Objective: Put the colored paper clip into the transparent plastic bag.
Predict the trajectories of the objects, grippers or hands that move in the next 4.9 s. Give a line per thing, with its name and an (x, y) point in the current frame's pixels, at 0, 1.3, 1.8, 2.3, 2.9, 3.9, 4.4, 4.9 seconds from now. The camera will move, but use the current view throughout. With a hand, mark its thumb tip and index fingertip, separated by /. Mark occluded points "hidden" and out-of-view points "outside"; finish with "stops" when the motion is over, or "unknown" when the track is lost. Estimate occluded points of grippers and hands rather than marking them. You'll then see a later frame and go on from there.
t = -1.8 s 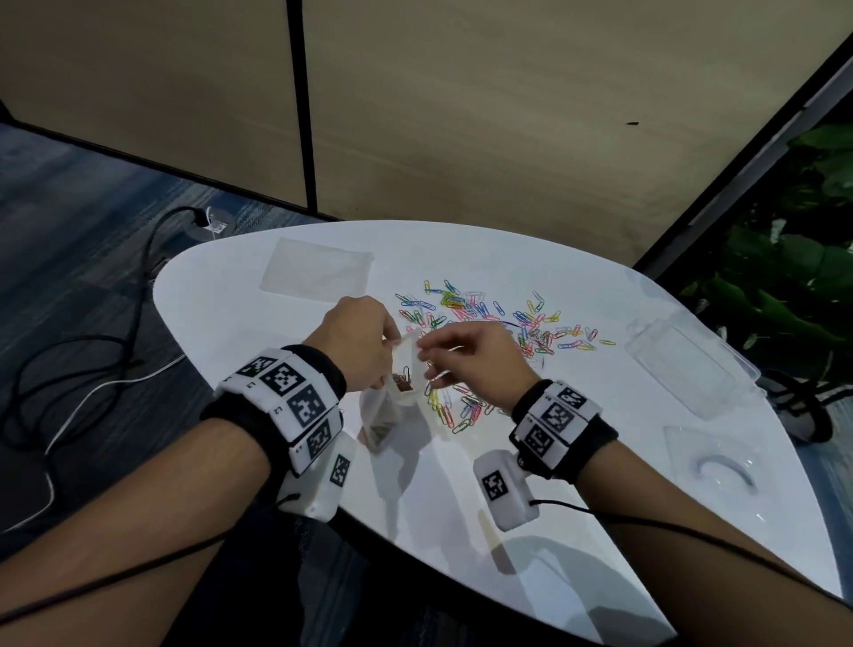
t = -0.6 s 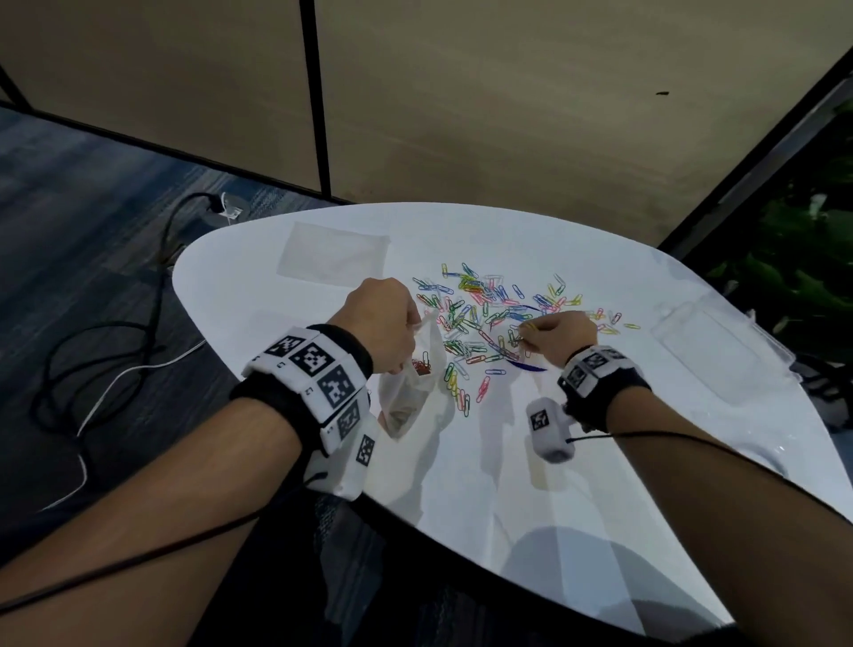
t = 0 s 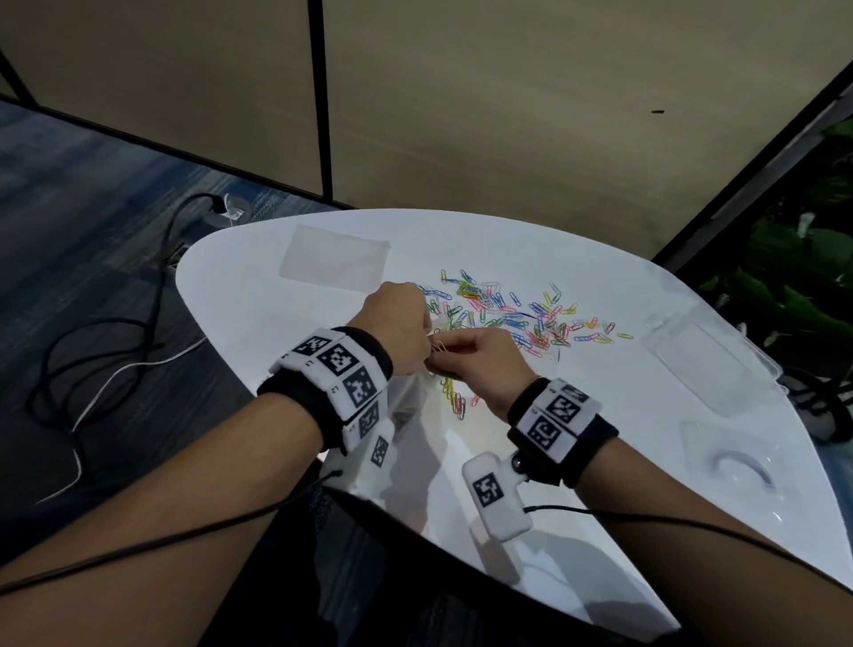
transparent plastic bag with clips: (411, 390) (396, 376) (395, 378) (397, 385) (390, 375) (389, 375) (398, 388) (402, 393)
bunch of colored paper clips: hidden (448, 353) (482, 339) (401, 344) hidden hidden hidden hidden
bunch of colored paper clips: hidden hidden hidden hidden hidden (492, 338) (417, 340) (420, 355)
left hand: (420, 333)/(429, 339) (371, 318)/(385, 322) (369, 323)/(389, 324) (388, 325)/(403, 329) (361, 325)/(379, 330) (361, 329)/(379, 331) (392, 330)/(406, 334) (408, 333)/(422, 336)
right hand: (432, 358)/(425, 345) (451, 362)/(443, 333) (488, 333)/(482, 341) (412, 344)/(406, 333) (444, 321)/(420, 316) (495, 325)/(495, 332) (415, 355)/(415, 342) (426, 358)/(416, 354)

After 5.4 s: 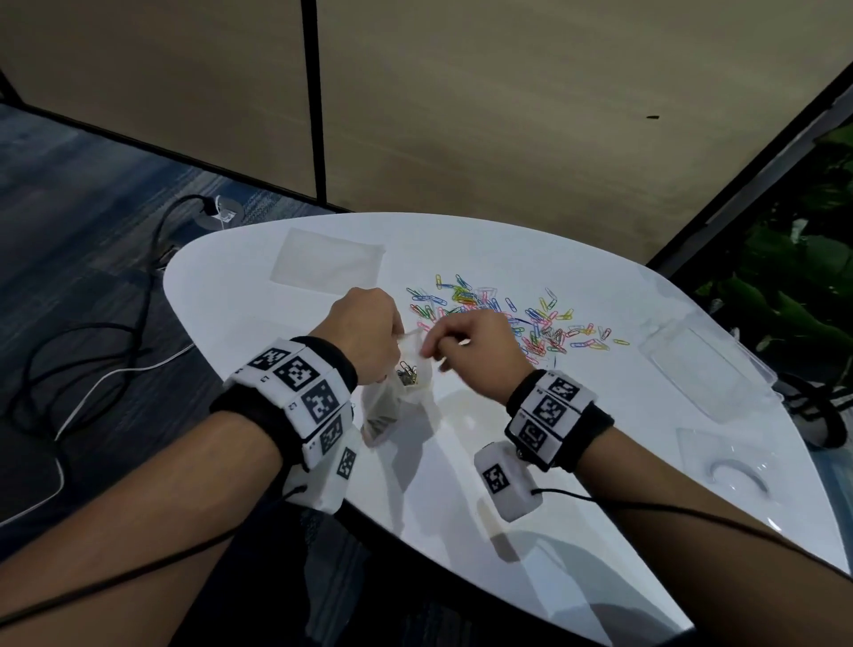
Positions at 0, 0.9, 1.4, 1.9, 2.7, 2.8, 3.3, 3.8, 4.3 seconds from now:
transparent plastic bag with clips: (396, 391) (400, 389) (401, 391) (389, 402) (397, 384) (397, 384) (398, 385) (408, 383) (415, 379)
bunch of colored paper clips: hidden (514, 351) (482, 311) (404, 365) hidden hidden hidden hidden hidden
bunch of colored paper clips: hidden hidden (522, 360) (522, 360) (499, 351) (493, 336) (490, 335) (494, 292) (462, 333)
left hand: (386, 337)/(402, 340) (382, 343)/(400, 356) (384, 338)/(402, 353) (390, 336)/(402, 338) (383, 332)/(391, 334) (385, 332)/(393, 331) (390, 331)/(399, 329) (397, 331)/(408, 336) (428, 325)/(434, 333)
right hand: (452, 344)/(423, 349) (524, 359)/(517, 353) (495, 307)/(491, 300) (414, 367)/(404, 358) (484, 363)/(515, 343) (485, 343)/(514, 317) (504, 337)/(501, 335) (498, 291)/(492, 288) (440, 351)/(434, 343)

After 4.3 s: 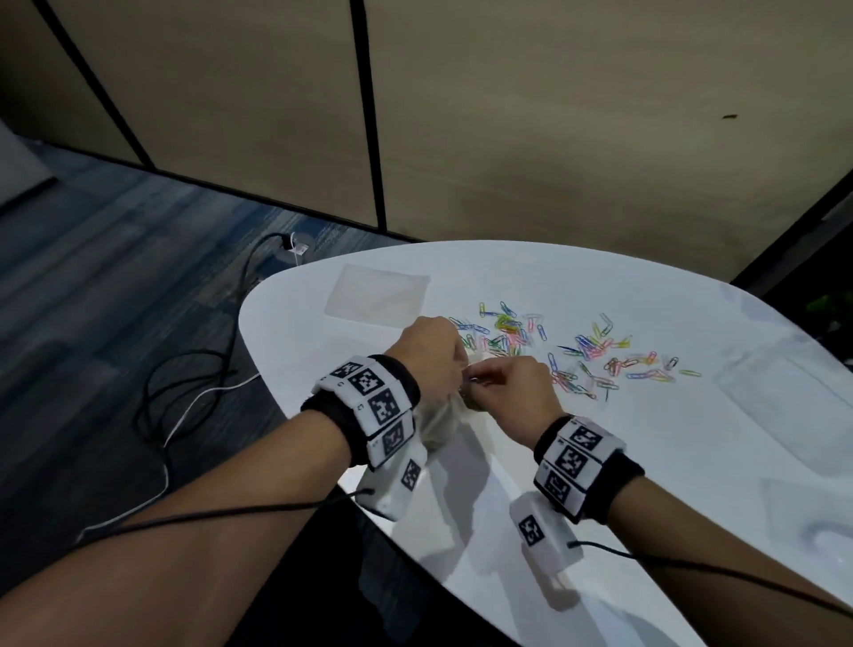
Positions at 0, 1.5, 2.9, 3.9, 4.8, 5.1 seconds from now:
transparent plastic bag with clips: (443, 415) (418, 386) (419, 394) (408, 379) (426, 377) (415, 387)
bunch of colored paper clips: hidden (517, 322) (517, 322) hidden (468, 354) (433, 362)
left hand: (455, 362)/(463, 369) (404, 348)/(419, 348) (414, 339)/(425, 344) (388, 341)/(403, 343) (415, 345)/(427, 345) (416, 344)/(427, 341)
right hand: (470, 387)/(464, 378) (498, 361)/(498, 365) (434, 360)/(422, 359) (503, 336)/(499, 307) (470, 345)/(463, 341) (440, 364)/(437, 353)

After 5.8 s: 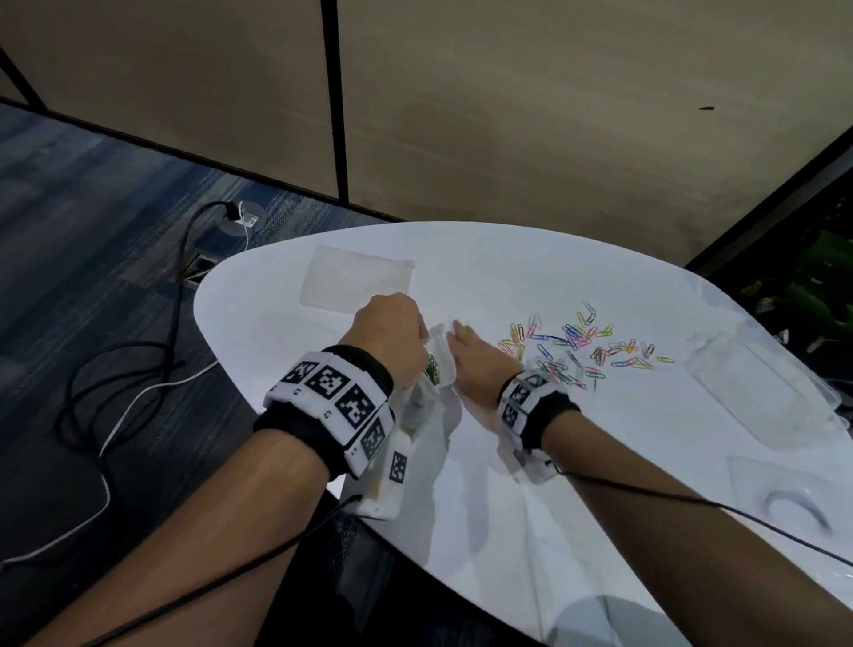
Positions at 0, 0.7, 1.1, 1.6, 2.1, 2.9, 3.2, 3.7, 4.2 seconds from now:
transparent plastic bag with clips: (425, 380) (437, 386) (449, 386) (450, 403) (451, 402) (453, 390) (454, 392) (459, 388) (448, 402)
bunch of colored paper clips: hidden (524, 360) (539, 343) (468, 372) hidden hidden hidden hidden hidden
bunch of colored paper clips: hidden hidden hidden hidden hidden (531, 359) (523, 362) (517, 339) (467, 357)
left hand: (408, 343)/(423, 339) (423, 358)/(435, 349) (438, 352)/(451, 350) (460, 348)/(469, 350) (459, 353)/(467, 349) (444, 355)/(455, 351) (446, 356)/(454, 353) (448, 353)/(458, 351) (460, 351)/(465, 346)
right hand: (449, 365)/(451, 333) (535, 372)/(527, 380) (544, 338)/(545, 328) (468, 366)/(463, 361) (483, 370)/(463, 369) (523, 368)/(539, 339) (531, 368)/(524, 371) (522, 339)/(510, 334) (475, 370)/(458, 367)

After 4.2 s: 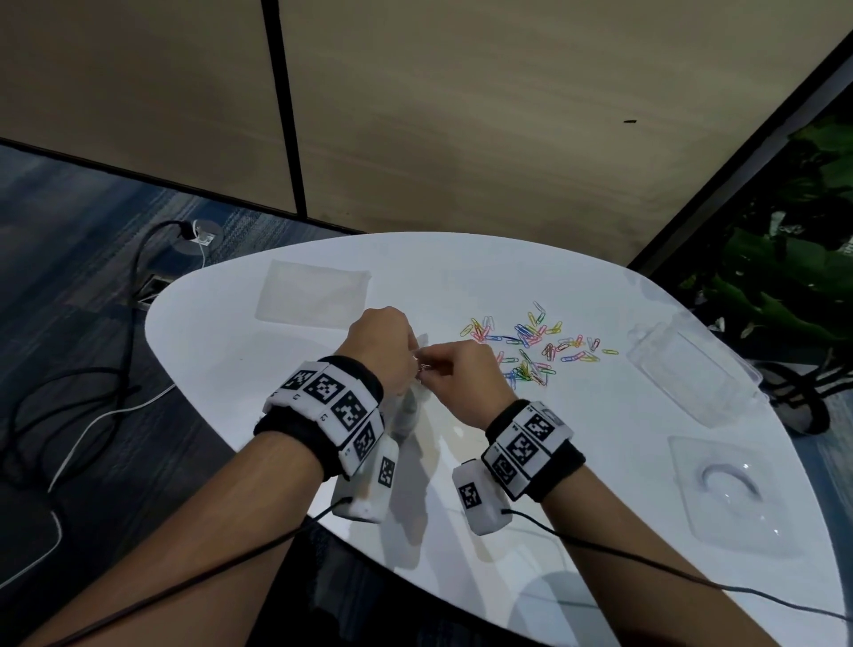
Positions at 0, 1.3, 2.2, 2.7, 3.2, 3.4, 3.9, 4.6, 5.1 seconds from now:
transparent plastic bag with clips: (403, 404) (418, 391) (456, 395) (448, 394) (450, 385) (450, 385) (455, 388) (443, 397) (442, 392)
bunch of colored paper clips: hidden (581, 350) (581, 350) (581, 350) (581, 350) (570, 348) (559, 357) (474, 356) (469, 367)
left hand: (410, 354)/(416, 349) (411, 354)/(423, 352) (474, 343)/(479, 344) (461, 339)/(468, 339) (451, 337)/(459, 338) (452, 338)/(460, 339) (459, 339)/(468, 341) (458, 341)/(466, 340) (443, 341)/(456, 342)
right hand: (427, 372)/(411, 371) (532, 372)/(529, 381) (479, 365)/(468, 361) (472, 364)/(461, 358) (569, 325)/(568, 315) (567, 356)/(574, 342) (566, 364)/(556, 368) (464, 368)/(456, 360) (480, 348)/(456, 351)

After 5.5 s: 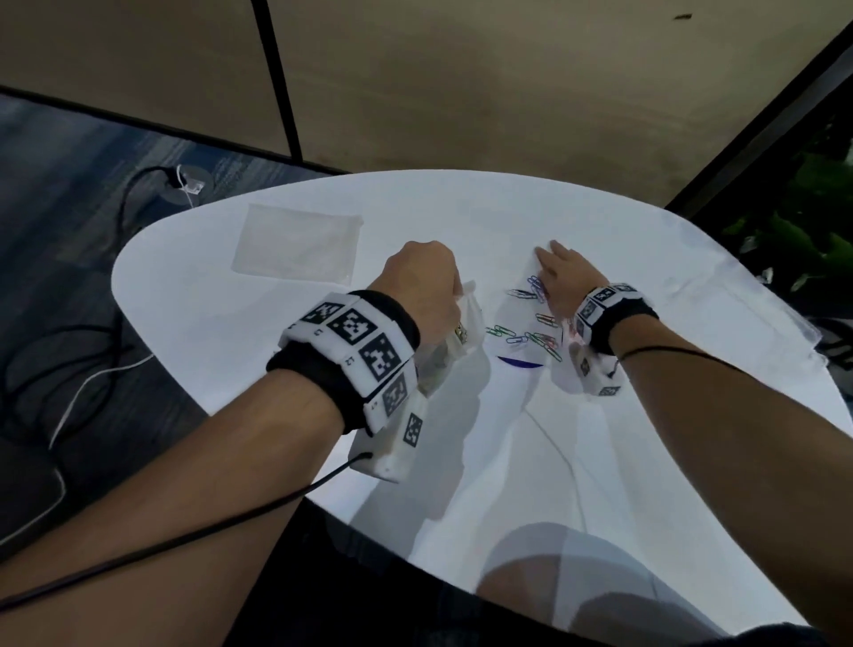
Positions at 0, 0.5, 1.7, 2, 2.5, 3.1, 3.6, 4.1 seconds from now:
transparent plastic bag with clips: (446, 344) (441, 351) (424, 352) (424, 352) (430, 352) (425, 363) (430, 353) (432, 355)
bunch of colored paper clips: (536, 287) (514, 313) hidden hidden hidden hidden hidden hidden
bunch of colored paper clips: (525, 339) (525, 339) (525, 339) (525, 339) (531, 349) (457, 329) hidden hidden
left hand: (441, 294)/(455, 292) (431, 303)/(449, 299) (402, 302)/(420, 299) (407, 307)/(422, 302) (413, 315)/(430, 309) (425, 310)/(440, 306) (415, 314)/(431, 307) (417, 325)/(434, 310)
right hand: (541, 282)/(544, 263) (528, 326)/(521, 333) (486, 282)/(456, 283) (489, 367)/(472, 333) (550, 345)/(542, 351) (454, 321)/(455, 308) (509, 286)/(487, 284) (521, 358)/(509, 323)

